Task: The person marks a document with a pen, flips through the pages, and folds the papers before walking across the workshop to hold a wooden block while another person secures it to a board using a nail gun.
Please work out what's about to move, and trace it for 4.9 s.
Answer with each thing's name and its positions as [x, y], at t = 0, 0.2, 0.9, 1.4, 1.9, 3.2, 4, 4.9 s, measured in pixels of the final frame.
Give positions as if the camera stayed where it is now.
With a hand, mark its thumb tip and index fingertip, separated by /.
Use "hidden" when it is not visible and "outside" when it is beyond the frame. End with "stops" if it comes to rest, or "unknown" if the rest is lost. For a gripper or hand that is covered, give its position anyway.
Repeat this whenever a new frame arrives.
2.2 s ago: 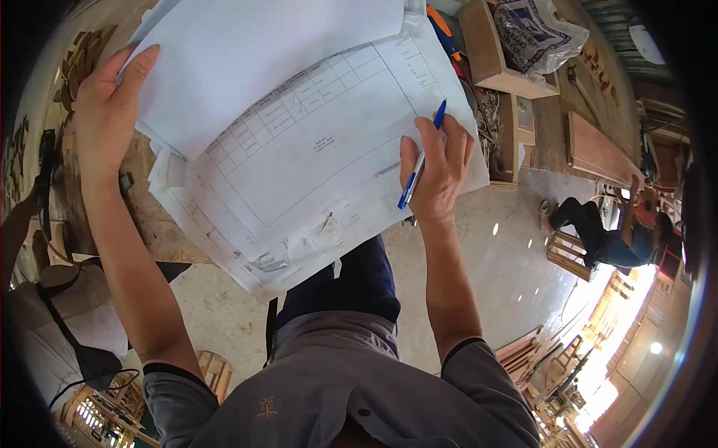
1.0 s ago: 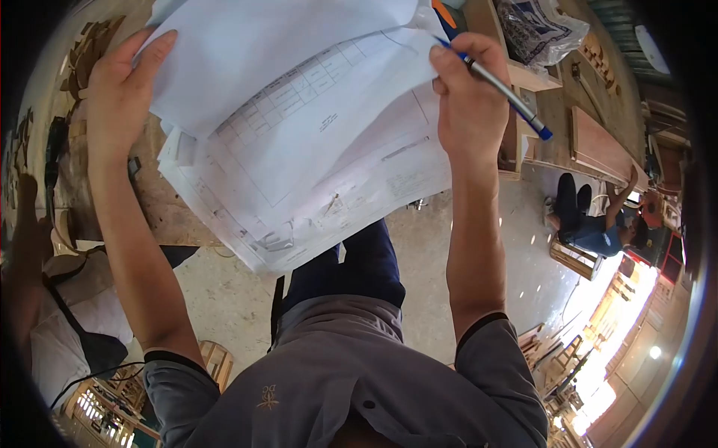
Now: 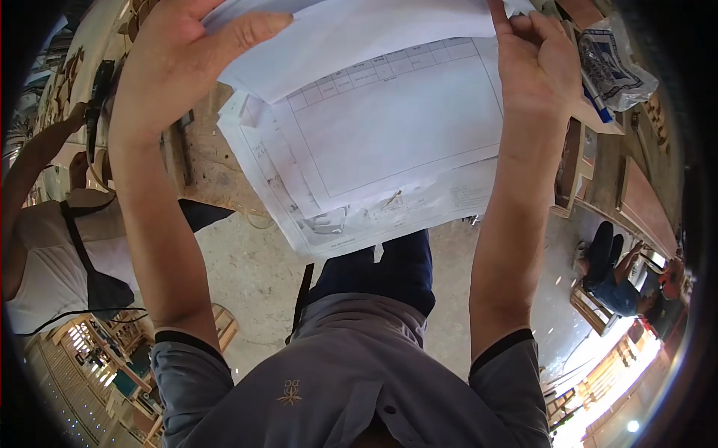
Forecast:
clipped stack of white papers: [370, 129] [369, 133] [374, 125] [370, 118] [386, 114] [397, 159] [374, 129] [388, 151]
blue and silver pen: [590, 92] [591, 92] [558, 119] [445, 107] [513, 144] [600, 92] [577, 101] [535, 182]
left hand: [274, 19]/[268, 1] [284, 32]/[270, 0] outside/[246, 2] outside/[235, 2] outside outside [264, 14]/[264, 1] [302, 112]/[302, 99]
right hand: [531, 17]/[548, 26] [533, 14]/[548, 23] [539, 62]/[539, 52] [409, 89]/[409, 85] [483, 104]/[490, 96] [523, 31]/[537, 19] [532, 69]/[550, 55] [522, 142]/[552, 125]

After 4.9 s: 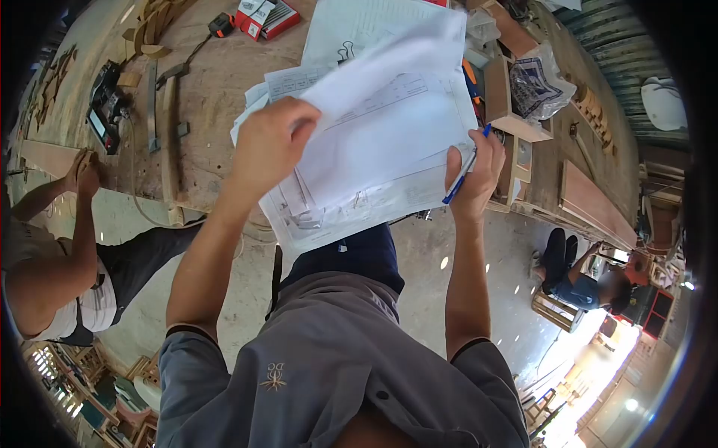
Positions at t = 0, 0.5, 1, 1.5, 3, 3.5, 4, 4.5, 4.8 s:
clipped stack of white papers: [365, 151] [368, 142] [364, 152] [346, 221] [93, 334] [47, 282] [34, 239] [33, 205] [36, 170]
blue and silver pen: [466, 169] [544, 142] [362, 72] [371, 218] [83, 335] [41, 288] [27, 243] [17, 191] [21, 166]
left hand: [310, 123]/[312, 114] [350, 203]/[363, 177] [318, 100]/[308, 73] [286, 265]/[276, 243] [89, 352]/[84, 346] [42, 296]/[42, 290] [26, 247]/[26, 244] [24, 205]/[24, 202] [28, 174]/[28, 171]
right hand: [454, 144]/[474, 130] [510, 120]/[512, 113] [384, 71]/[379, 60] [371, 194]/[362, 185] [85, 340]/[85, 335] [43, 294]/[43, 291] [29, 253]/[28, 245] [17, 196]/[17, 192] [21, 170]/[22, 168]

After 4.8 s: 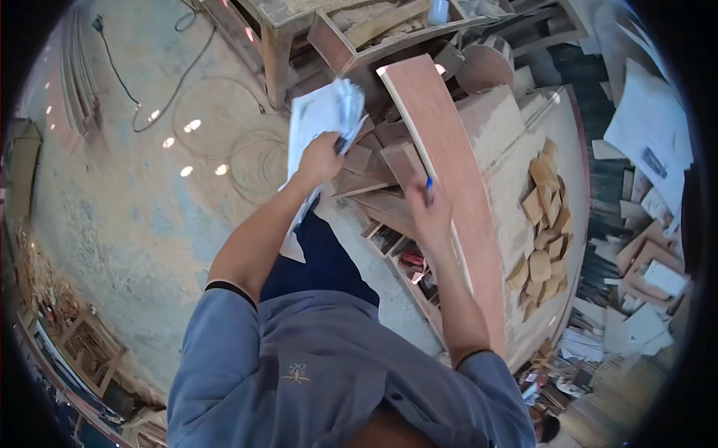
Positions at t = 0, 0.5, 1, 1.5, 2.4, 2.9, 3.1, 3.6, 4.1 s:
clipped stack of white papers: [320, 134] [384, 139] [394, 141] [399, 147] [364, 141] stops
blue and silver pen: [429, 188] [362, 247] [348, 242] [352, 242] [305, 290] [265, 371] [235, 400] [233, 397] hidden
left hand: [338, 155]/[340, 139] [391, 136]/[403, 128] [414, 126]/[420, 126] [429, 118]/[437, 122] [257, 195]/[265, 186] [226, 233]/[225, 223] [234, 304]/[239, 293] [285, 348]/[283, 340] [394, 377]/[394, 372]
right hand: [410, 190]/[412, 185] [349, 249]/[355, 242] [337, 244]/[344, 238] [341, 241]/[348, 236] [294, 290]/[301, 294] [261, 371]/[254, 370] [233, 399]/[232, 398] [230, 398]/[229, 393] [274, 398]/[278, 394]

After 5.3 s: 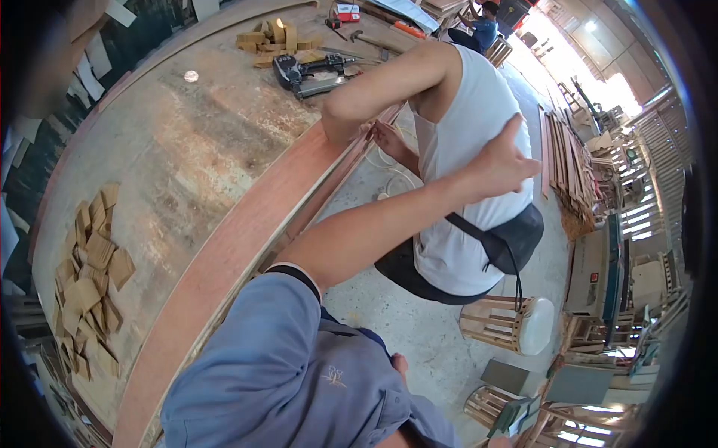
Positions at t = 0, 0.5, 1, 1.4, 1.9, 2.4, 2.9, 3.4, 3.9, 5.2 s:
left hand: [539, 172]/[516, 124] [503, 139]/[494, 97] [406, 285]/[438, 280] [302, 289]/[299, 285] [321, 274]/[319, 268] [301, 280]/[299, 275] [308, 275]/[306, 272] [301, 271]/[299, 270] stops
right hand: [391, 359]/[391, 359] [388, 336]/[386, 339] [390, 331]/[386, 334] [391, 338]/[389, 339] [394, 325]/[391, 325] [394, 321]/[392, 322] [391, 317]/[389, 317] [388, 327]/[386, 328] stops

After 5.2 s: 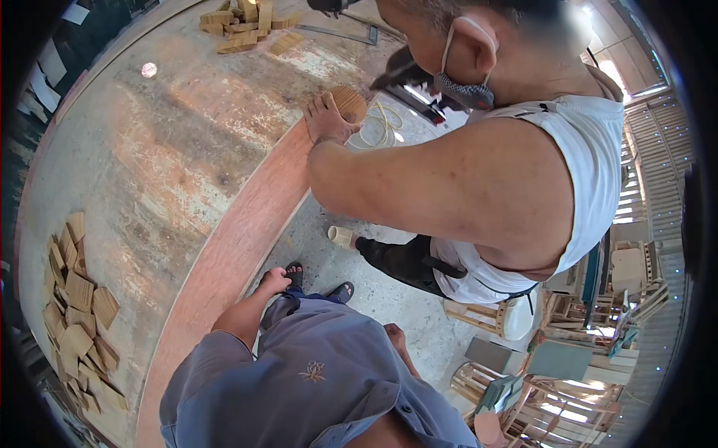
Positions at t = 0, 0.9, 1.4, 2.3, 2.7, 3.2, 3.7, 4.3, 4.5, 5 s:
left hand: [289, 283]/[285, 274] [285, 288]/[281, 279] [287, 300]/[283, 295] [346, 319]/[337, 311] [362, 322]/[355, 315] [300, 318]/[293, 312] [297, 306]/[290, 296] [321, 337]/[311, 330] [334, 340]/[324, 332] [420, 344]/[427, 316]
right hand: [382, 328]/[380, 329] [382, 329]/[380, 329] [383, 347]/[381, 347] [424, 355]/[419, 354] [417, 359]/[412, 358] [390, 319]/[386, 317] [387, 318]/[383, 315] [408, 355]/[405, 352] [420, 367]/[418, 361] outside

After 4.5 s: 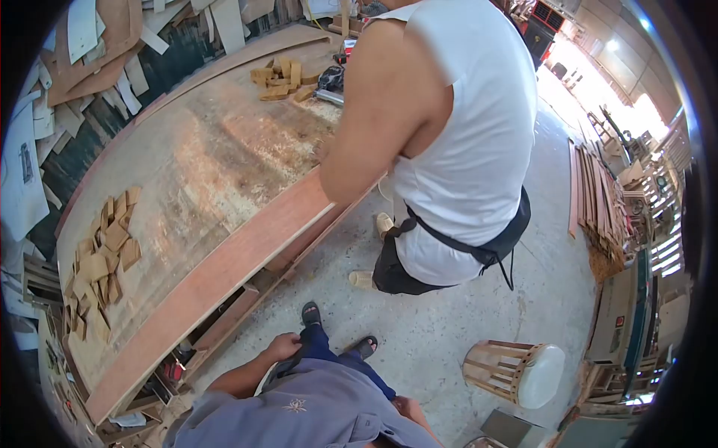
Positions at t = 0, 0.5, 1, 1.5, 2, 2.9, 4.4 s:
dark blue cloth face mask: hidden hidden hidden [287, 266] [319, 279] [507, 341] [483, 201]
left hand: [303, 346]/[299, 339] [304, 290]/[316, 264] [224, 289]/[237, 265] [292, 268]/[306, 235] [309, 266]/[320, 266] [497, 338]/[499, 334] [492, 203]/[490, 207]

